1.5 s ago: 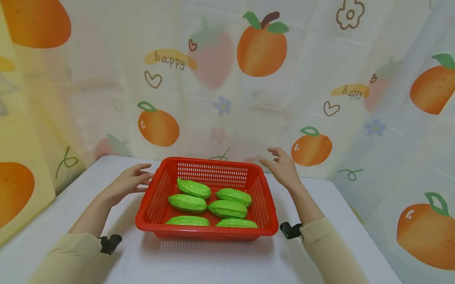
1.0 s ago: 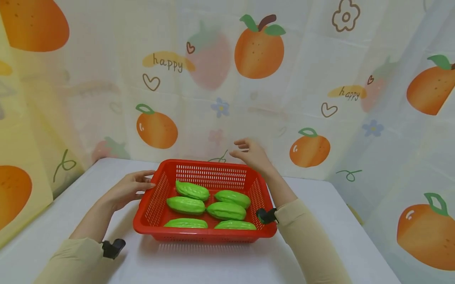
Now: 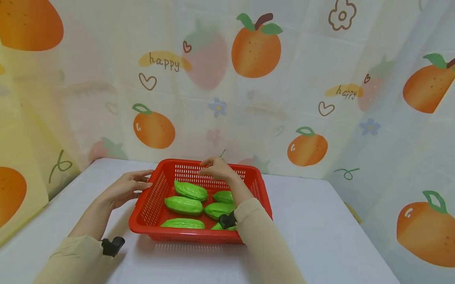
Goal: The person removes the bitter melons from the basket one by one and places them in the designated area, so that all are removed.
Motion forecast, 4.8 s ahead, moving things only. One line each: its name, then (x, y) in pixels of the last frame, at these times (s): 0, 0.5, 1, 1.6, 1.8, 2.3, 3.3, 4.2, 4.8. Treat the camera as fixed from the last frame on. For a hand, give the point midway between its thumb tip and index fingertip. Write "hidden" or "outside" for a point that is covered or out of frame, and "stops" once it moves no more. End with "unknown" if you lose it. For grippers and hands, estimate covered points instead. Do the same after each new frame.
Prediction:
green bitter melon: (191, 190) (191, 190) (190, 190) (190, 189) (190, 189) (190, 187) (195, 174) (214, 154) (233, 147)
right hand: (194, 168) (190, 177) (192, 187) (193, 190) (193, 190) (192, 187) (197, 175) (215, 157) (234, 151)

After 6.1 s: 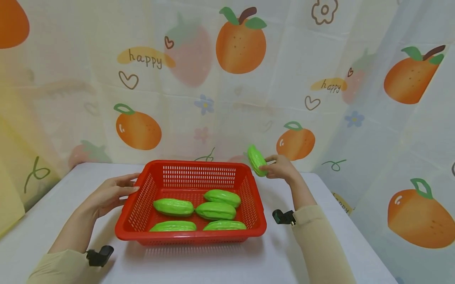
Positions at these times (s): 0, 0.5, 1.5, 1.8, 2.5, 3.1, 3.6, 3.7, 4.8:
green bitter melon: (257, 161) (263, 172) (265, 189) stops
right hand: (258, 164) (263, 176) (265, 191) (265, 192) (266, 193) (267, 193) (269, 185) (269, 183) (247, 152)

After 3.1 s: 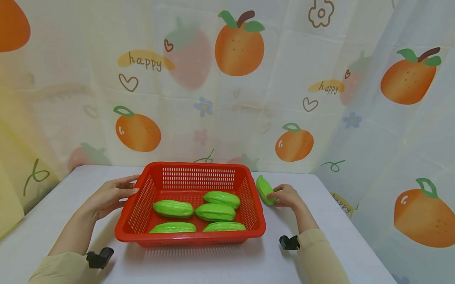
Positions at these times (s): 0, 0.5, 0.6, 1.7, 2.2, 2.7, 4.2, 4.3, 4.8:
right hand: (266, 194) (269, 186) (268, 184) (246, 153) (221, 156) (194, 160) (176, 194) (176, 196) (177, 202)

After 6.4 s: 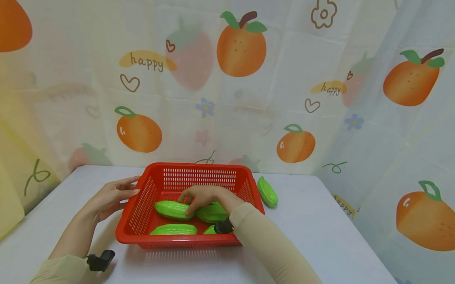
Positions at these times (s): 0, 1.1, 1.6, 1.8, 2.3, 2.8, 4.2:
green bitter melon: (174, 210) (175, 195) (175, 188) (177, 184) (184, 174) (195, 161) (237, 152)
right hand: (178, 208) (179, 195) (179, 189) (180, 185) (187, 176) (197, 165) (238, 155)

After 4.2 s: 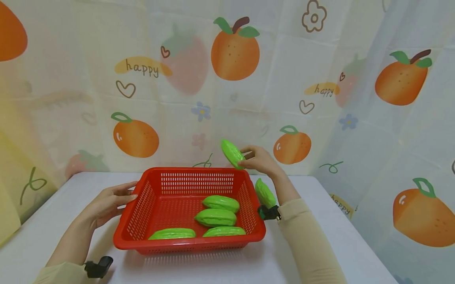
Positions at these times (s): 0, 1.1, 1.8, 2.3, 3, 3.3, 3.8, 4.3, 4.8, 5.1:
green bitter melon: (233, 155) (255, 164) (270, 173) (277, 181) (281, 190) (283, 193) stops
right hand: (234, 158) (256, 167) (269, 175) (277, 183) (281, 192) (283, 195) (283, 196) (283, 196) (285, 195) (287, 190)

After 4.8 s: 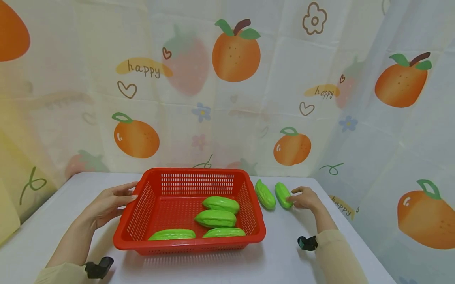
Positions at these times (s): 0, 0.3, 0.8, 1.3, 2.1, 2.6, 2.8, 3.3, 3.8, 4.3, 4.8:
right hand: (285, 196) (287, 191) (282, 181) (269, 174) (238, 178) (216, 189) (206, 194) (184, 207) (176, 218) (177, 230) (178, 233)

